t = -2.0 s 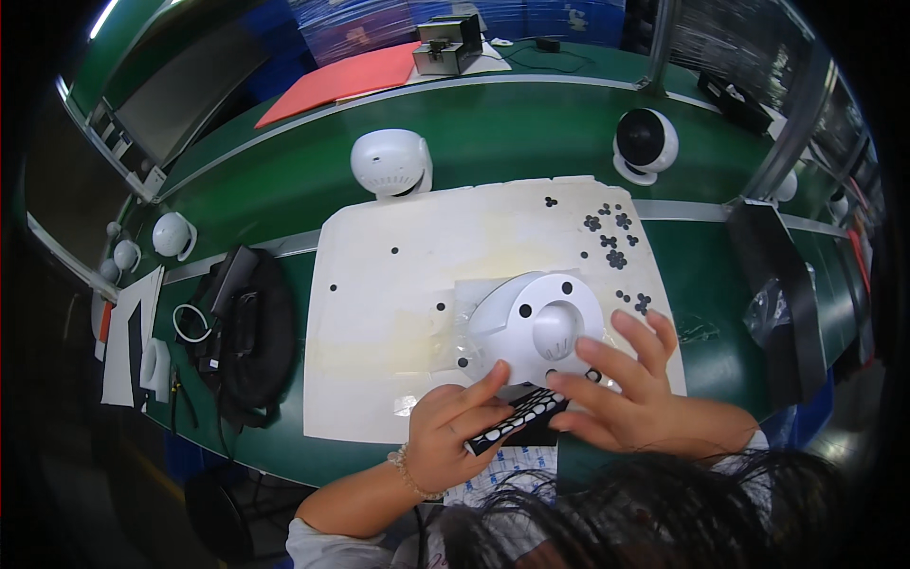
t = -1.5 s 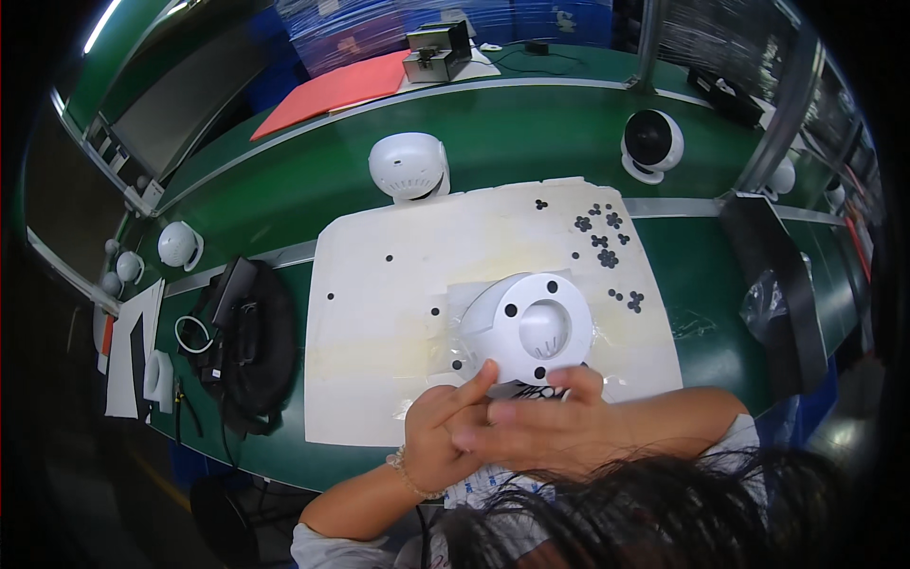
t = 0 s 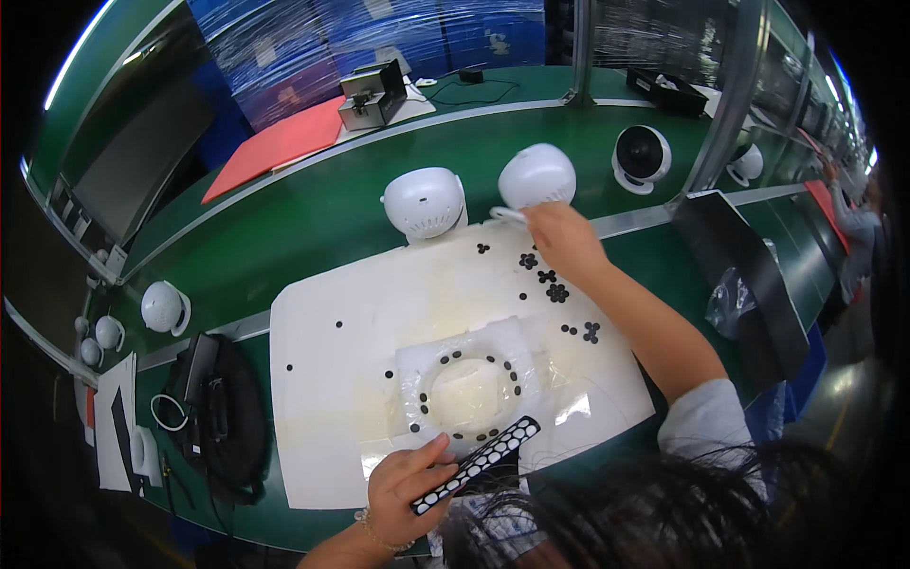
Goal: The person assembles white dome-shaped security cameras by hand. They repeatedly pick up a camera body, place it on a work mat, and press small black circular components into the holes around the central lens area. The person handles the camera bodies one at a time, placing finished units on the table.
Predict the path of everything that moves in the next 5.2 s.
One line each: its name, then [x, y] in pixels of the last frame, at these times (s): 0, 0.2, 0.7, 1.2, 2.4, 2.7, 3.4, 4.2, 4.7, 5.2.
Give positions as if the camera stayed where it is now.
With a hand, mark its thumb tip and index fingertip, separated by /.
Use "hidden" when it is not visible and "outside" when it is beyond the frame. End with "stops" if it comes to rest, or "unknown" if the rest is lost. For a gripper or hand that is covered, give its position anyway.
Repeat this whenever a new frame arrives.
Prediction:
black adhesive pad sheet: [478, 464] [471, 468] [476, 461] [492, 481] [463, 463] [457, 475] [451, 473] [468, 482] [452, 488] [441, 493]
white dome camera: [537, 181] [540, 167] [641, 166] stops
white dome camera: [641, 156] [641, 156] [643, 162] [458, 409] [459, 397] [459, 397] [459, 397] [444, 411] [411, 420] [397, 427]
left hand: [442, 498]/[445, 473] [438, 500]/[442, 472] [445, 495]/[450, 460] [453, 510]/[476, 478] [444, 479]/[434, 468] [445, 484]/[432, 480] [434, 490]/[419, 481] [426, 504]/[441, 486] [409, 508]/[422, 490] [406, 516]/[417, 492]
right hand: [531, 226]/[530, 213] [549, 216]/[542, 211] [631, 192]/[635, 182] [466, 374]/[453, 349] [526, 459]/[515, 418] [516, 458]/[496, 448] [536, 460]/[524, 463] [478, 371]/[464, 281] [458, 396]/[420, 359] [408, 415]/[376, 381]

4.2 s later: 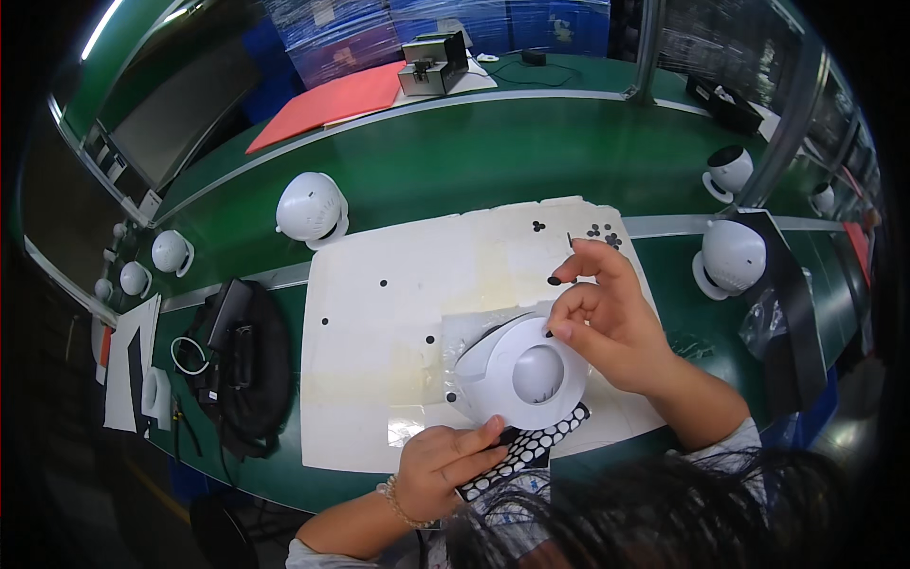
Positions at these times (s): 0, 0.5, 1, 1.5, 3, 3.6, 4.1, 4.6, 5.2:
black adhesive pad sheet: [526, 450] [511, 454] [501, 458] [488, 460] [444, 472] [463, 459] [454, 463] [443, 466] [450, 458]
white dome camera: [520, 373] [489, 377] [460, 386] [455, 385] [420, 399] [395, 409] [402, 401] [502, 239] [701, 171]
white dome camera: [311, 209] [311, 209] [311, 209] [311, 209] [311, 209] [311, 209] [311, 209] [311, 209] [520, 159]
left hand: [478, 470]/[501, 451] [460, 472]/[483, 454] [457, 480]/[479, 455] [454, 474]/[471, 452] [439, 478]/[446, 457] [426, 478]/[435, 458] [416, 481]/[424, 462] [411, 486]/[417, 465] [419, 479]/[425, 449]
right hand: [565, 334]/[566, 245] [549, 356]/[537, 309] [494, 371]/[474, 331] [524, 413]/[521, 405] [462, 493]/[455, 486] [519, 408]/[526, 404] [520, 421]/[518, 404] [586, 235]/[577, 229] [514, 203]/[523, 187]

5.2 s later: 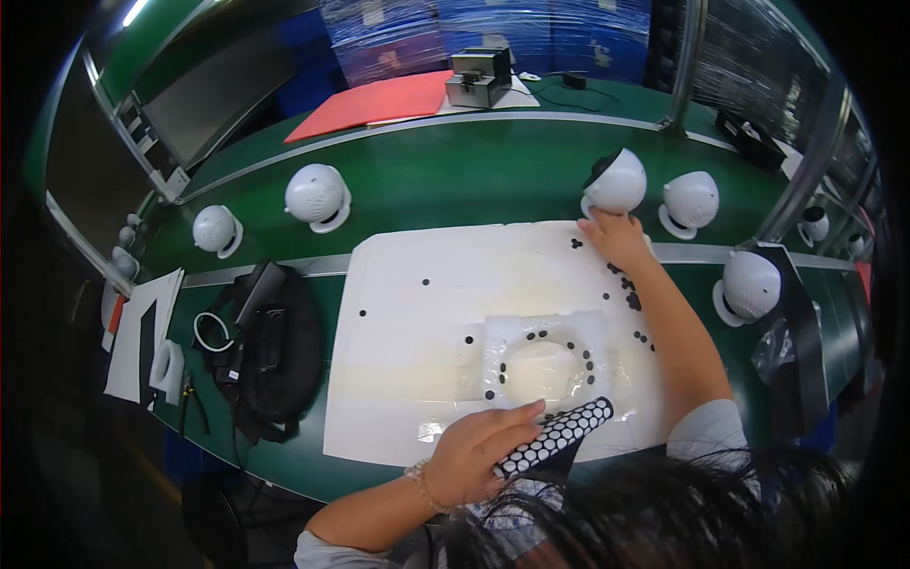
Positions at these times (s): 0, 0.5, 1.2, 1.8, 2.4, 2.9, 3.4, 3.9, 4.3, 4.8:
black adhesive pad sheet: [555, 438] [560, 457] [542, 434] [541, 440] [550, 441] [567, 434] stops
white dome camera: [614, 185] [575, 325] [571, 366] [571, 366] [571, 366] [574, 366] [579, 365] [571, 369] stops
left hand: [516, 463]/[538, 428] [514, 480]/[540, 453] [512, 447]/[504, 434] [515, 453]/[507, 441] [522, 454]/[523, 439] [532, 448]/[542, 430] [529, 456]/[542, 441] [532, 452]/[550, 436] [529, 452]/[553, 433] [533, 444]/[551, 428]
right hand: [591, 222]/[598, 209] [626, 272]/[615, 276] [593, 429]/[591, 407] [603, 447]/[589, 450] [579, 467]/[559, 426] [631, 350]/[654, 278] [624, 345]/[642, 273] [592, 349]/[588, 295] [599, 352]/[591, 325] [602, 401]/[602, 398]

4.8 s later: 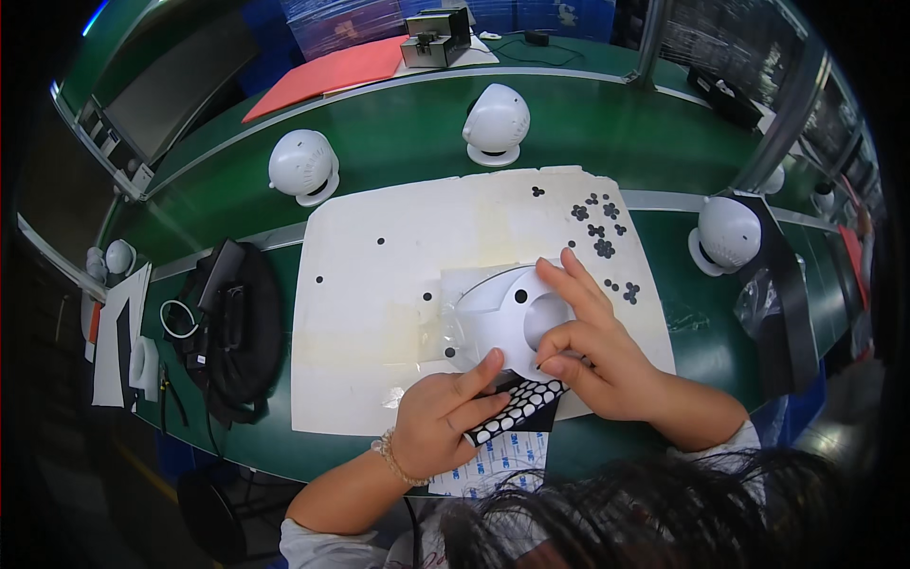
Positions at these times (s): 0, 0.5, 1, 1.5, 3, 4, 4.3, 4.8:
black adhesive pad sheet: [522, 408] [524, 406] [537, 397] [536, 400] [552, 393] [553, 413] [542, 401] [527, 391]
white dome camera: [518, 323] [523, 322] [533, 324] [549, 315] [727, 145] stops
white dome camera: [496, 122] [496, 122] [496, 122] [496, 122] [640, 129] [545, 320] stops
white dome camera: [303, 165] [303, 165] [303, 165] [303, 165] [303, 165] [303, 165] [534, 125] [665, 221]
left hand: [482, 415]/[497, 398] [486, 413]/[501, 396] [488, 416]/[502, 396] [490, 417]/[503, 396] [505, 428]/[525, 386] [517, 451]/[531, 407] [501, 442]/[522, 399] [501, 400]/[493, 391]
right hand: [548, 366]/[549, 363] [558, 390]/[546, 365] [530, 454]/[516, 455] [589, 352]/[589, 344] [613, 167]/[620, 156] [568, 240]/[574, 205] [522, 137]/[557, 102] [661, 243]/[690, 192]

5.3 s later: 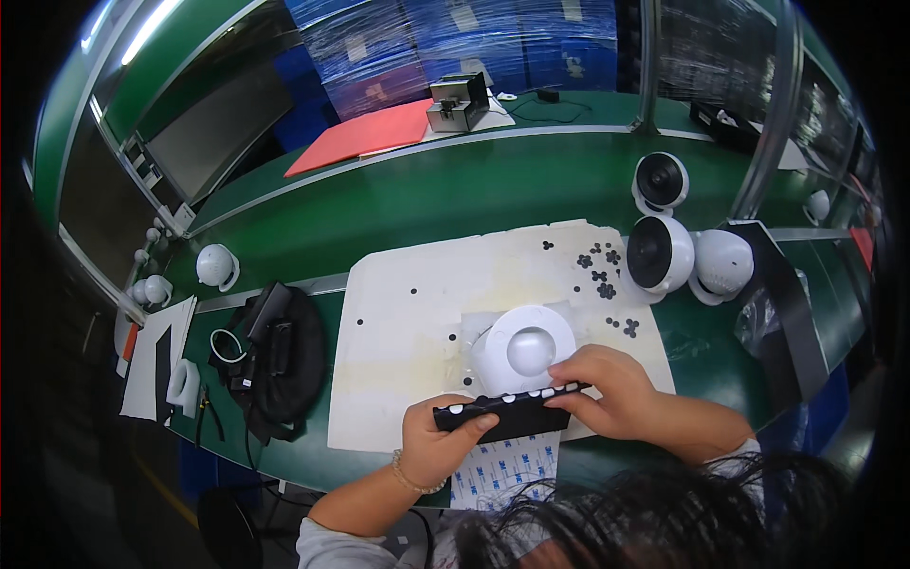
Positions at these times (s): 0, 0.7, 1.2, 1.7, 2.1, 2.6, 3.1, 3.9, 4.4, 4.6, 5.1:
black adhesive pad sheet: [513, 413] [504, 425] [509, 426] [509, 428] [517, 424] [540, 428] [540, 429] [530, 432] [529, 429] stops
left hand: [490, 420]/[483, 410] [501, 439]/[501, 422] [508, 437]/[508, 420] [507, 438]/[509, 420] [503, 443]/[512, 419] [500, 458]/[516, 425] [499, 461]/[516, 425] [496, 454]/[520, 420] [504, 441]/[514, 420] stops
right hand: [552, 411]/[544, 371] [549, 431]/[534, 420] [546, 428]/[528, 411] [543, 437]/[527, 426] [545, 452]/[520, 438] [559, 323]/[562, 253] [566, 327]/[553, 292] [531, 361]/[514, 327] [548, 397]/[549, 394] [549, 394]/[549, 392] [546, 430]/[540, 397]

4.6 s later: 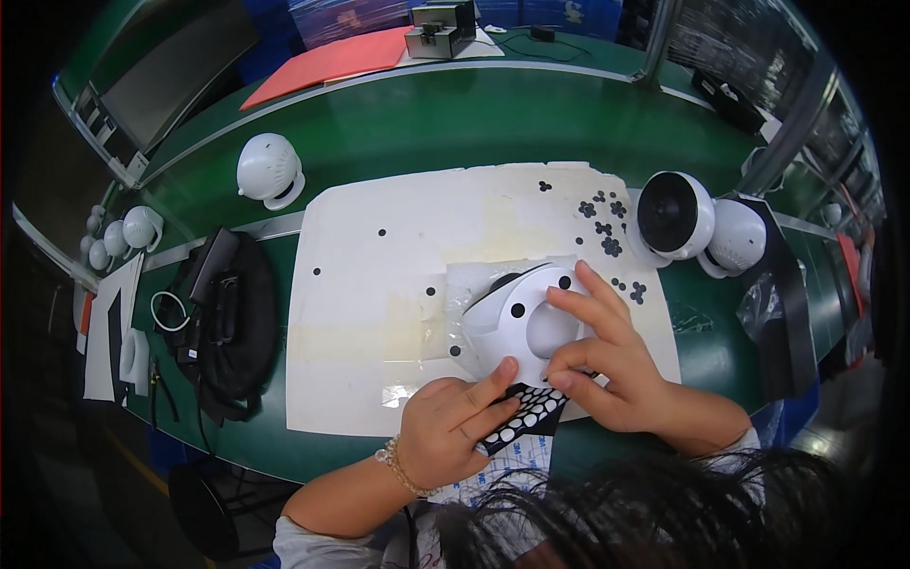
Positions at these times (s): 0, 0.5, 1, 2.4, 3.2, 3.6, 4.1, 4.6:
black adhesive pad sheet: [528, 414] [534, 408] [535, 407] [544, 404] [551, 399] [527, 414] [500, 417] [497, 416]
white dome camera: [526, 323] [532, 321] [534, 320] [568, 118] [616, 124] stops
white dome camera: [269, 169] [269, 169] [269, 169] [269, 169] [505, 163] [531, 315] stops
left hand: [493, 425]/[511, 403] [501, 427]/[513, 397] [497, 424]/[509, 397] [504, 434]/[524, 391] [495, 432]/[508, 402] [486, 429]/[474, 412] stops
right hand: [559, 379]/[559, 376] [558, 428]/[554, 388] [583, 381]/[588, 375] [563, 165]/[561, 158] [565, 146]/[554, 142] [592, 302]/[604, 254] [561, 413]/[556, 392] [565, 406]/[558, 405]

